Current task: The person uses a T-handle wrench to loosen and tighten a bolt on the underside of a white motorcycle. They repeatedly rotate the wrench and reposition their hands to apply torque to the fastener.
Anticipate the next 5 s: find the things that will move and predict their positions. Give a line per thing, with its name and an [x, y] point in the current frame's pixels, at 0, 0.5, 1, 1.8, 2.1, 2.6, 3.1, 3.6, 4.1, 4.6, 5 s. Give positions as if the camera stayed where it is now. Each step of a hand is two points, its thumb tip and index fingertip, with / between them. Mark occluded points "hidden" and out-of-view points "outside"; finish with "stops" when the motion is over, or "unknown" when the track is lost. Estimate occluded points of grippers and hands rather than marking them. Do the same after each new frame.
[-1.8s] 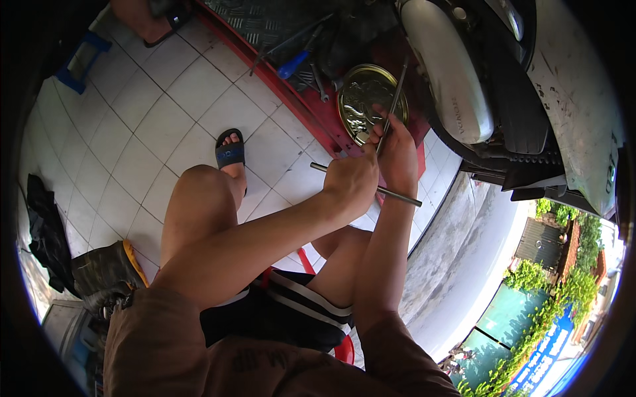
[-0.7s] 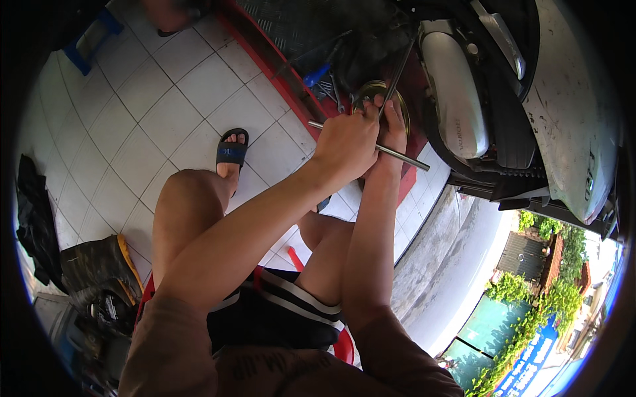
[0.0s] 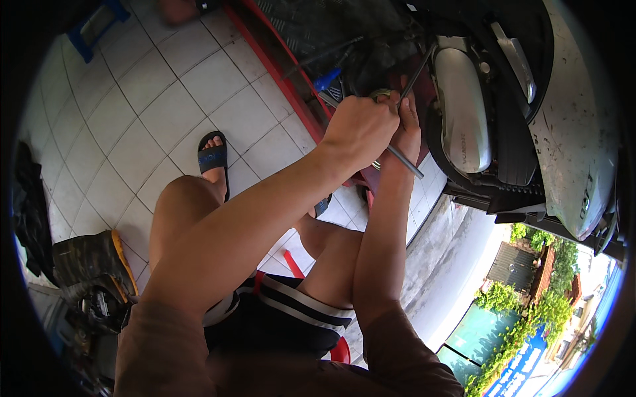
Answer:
metal T-handle wrench: [401, 97] [364, 49] [377, 59] [368, 65] [373, 57] [372, 51] [385, 56] [372, 57] [362, 57] [369, 63] [369, 60]
left hand: [374, 123]/[377, 105] [326, 54]/[335, 47] [365, 70]/[356, 70] [342, 51]/[366, 80] [305, 17]/[301, 31] [308, 22]/[301, 18] [357, 78]/[365, 65] [304, 12]/[324, 87] [305, 61]/[301, 52] [311, 83]/[313, 76] [330, 91]/[313, 91]
right hand: [403, 99]/[403, 79] [379, 73]/[371, 49] [391, 77]/[372, 59] [371, 72]/[347, 66] [359, 59]/[346, 53] [342, 56]/[324, 59] [357, 57]/[338, 57] [360, 54]/[342, 56] [360, 54]/[343, 57] [382, 54]/[364, 56] [379, 54]/[364, 54]

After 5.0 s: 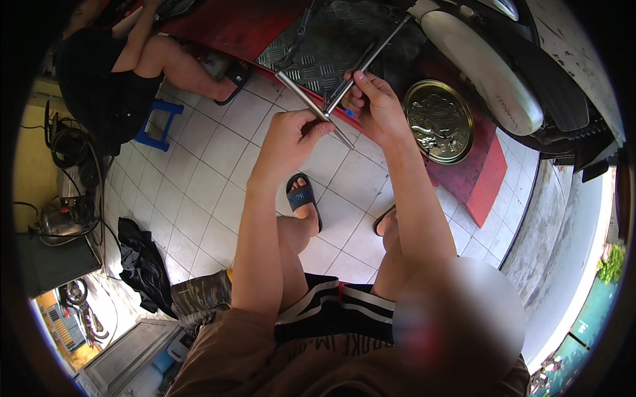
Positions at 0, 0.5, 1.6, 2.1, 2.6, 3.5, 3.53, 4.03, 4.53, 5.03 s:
metal T-handle wrench: [352, 81] [355, 79] [352, 89] [362, 83] [359, 83] [358, 82] [357, 80] [356, 78] [356, 81] [365, 80]
left hand: [332, 126]/[324, 130] [285, 93]/[277, 70] [330, 174]/[323, 130] [290, 114]/[290, 93] [333, 157]/[338, 140] [339, 128]/[340, 136] [340, 125]/[344, 139] [308, 105]/[324, 100] [333, 149]/[338, 125] [343, 184]/[361, 127]
right hand: [357, 71]/[346, 78] [351, 78]/[341, 87] [363, 68]/[352, 78] [372, 65]/[360, 72] [374, 63]/[362, 68] [377, 64]/[363, 61] [370, 69]/[356, 68] [355, 74]/[344, 82] [362, 68]/[352, 76] [375, 63]/[364, 69]

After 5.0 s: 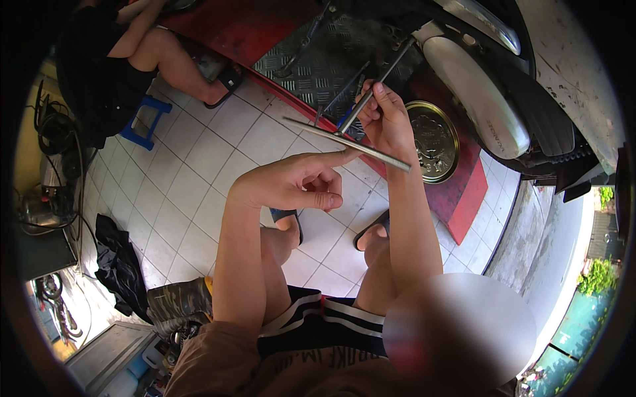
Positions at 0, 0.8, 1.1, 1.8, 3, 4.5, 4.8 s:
metal T-handle wrench: [366, 98] [364, 100] [368, 109] [353, 103] [406, 163] [411, 127] [417, 138]
left hand: [337, 199]/[357, 144] [334, 149]/[335, 140] [364, 137]/[351, 123] [323, 118]/[317, 130] [379, 209]/[385, 194] [384, 169]/[397, 162] [405, 180]/[408, 178]
right hand: [376, 82]/[364, 87] [378, 80]/[369, 84] [381, 83]/[374, 83] [410, 55]/[407, 55] [428, 119]/[422, 113] [437, 87]/[424, 77] [437, 87]/[427, 84]

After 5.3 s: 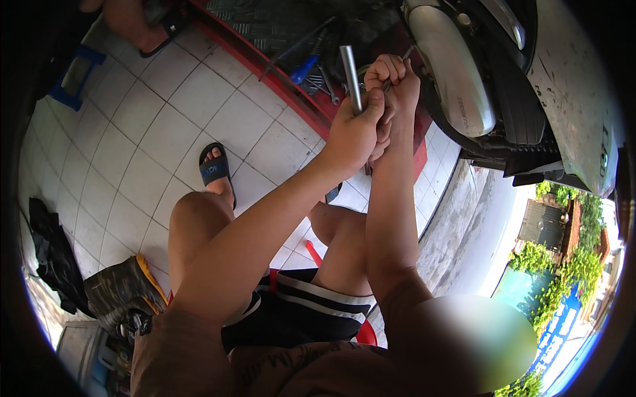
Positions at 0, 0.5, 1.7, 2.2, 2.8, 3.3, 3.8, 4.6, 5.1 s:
metal T-handle wrench: [383, 89] [370, 87] [336, 68] [362, 82] [370, 92] [365, 95] [362, 89] [375, 95] [372, 93]
left hand: [380, 94]/[378, 122] [355, 71]/[366, 71] [265, 67]/[265, 66] [344, 158]/[340, 169] [314, 135]/[310, 95] [324, 125]/[319, 111] [326, 126]/[319, 140] [349, 180]/[348, 128] [336, 169]/[327, 114]
right hand: [409, 55]/[405, 67] [377, 116]/[349, 99] [318, 79]/[306, 76] [334, 84]/[324, 89] [356, 89]/[346, 97] [349, 104]/[335, 110] [335, 101]/[329, 111] [358, 97]/[348, 107] [364, 88]/[353, 100]

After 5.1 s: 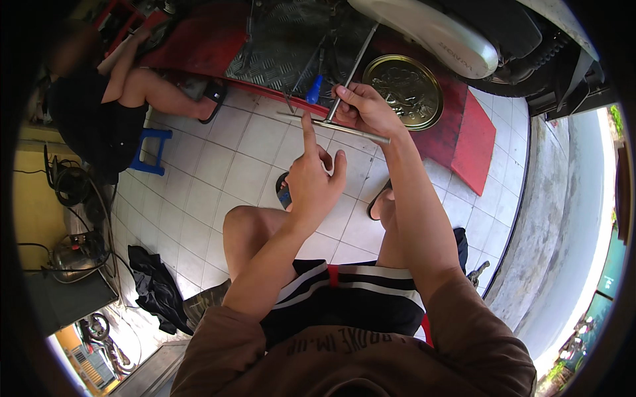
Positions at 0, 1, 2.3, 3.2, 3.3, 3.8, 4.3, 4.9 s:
left hand: [344, 159]/[314, 119] [358, 166]/[356, 123] [351, 165]/[333, 129] [339, 139]/[339, 121] [330, 141]/[318, 112] [363, 169]/[351, 131] [345, 158]/[316, 112] [361, 168]/[337, 123]
right hand: [338, 86]/[338, 99] [342, 80]/[337, 90] [350, 75]/[344, 85] [336, 87]/[332, 94] [337, 85]/[334, 94] [343, 82]/[341, 92] [344, 79]/[342, 90] [351, 73]/[343, 78]

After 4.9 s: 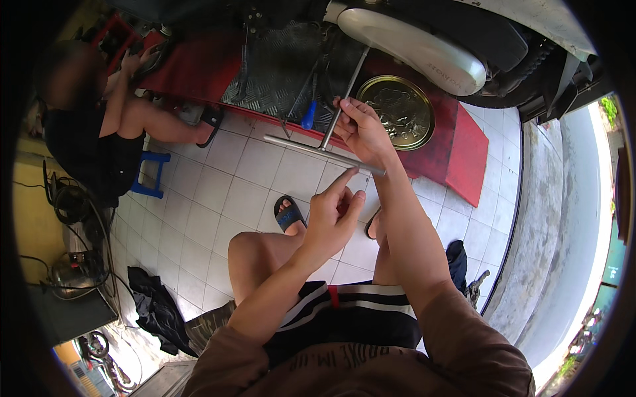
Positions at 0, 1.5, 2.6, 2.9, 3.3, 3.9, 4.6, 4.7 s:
metal T-handle wrench: [340, 110] [334, 110] [334, 117] [343, 118] [361, 106] [378, 115] [402, 163] [402, 163]
left hand: [356, 194]/[332, 151] [344, 186]/[318, 155] [330, 171]/[327, 135] [341, 156]/[335, 150] [348, 156]/[348, 156] [344, 183]/[348, 174] [368, 216]/[373, 210] [369, 216]/[374, 210]
right hand: [343, 100]/[336, 106] [364, 95]/[336, 94] [378, 92]/[346, 93] [376, 99]/[348, 97] [365, 73]/[362, 71] [385, 53]/[378, 57] [407, 121]/[400, 126] [407, 120]/[401, 126]

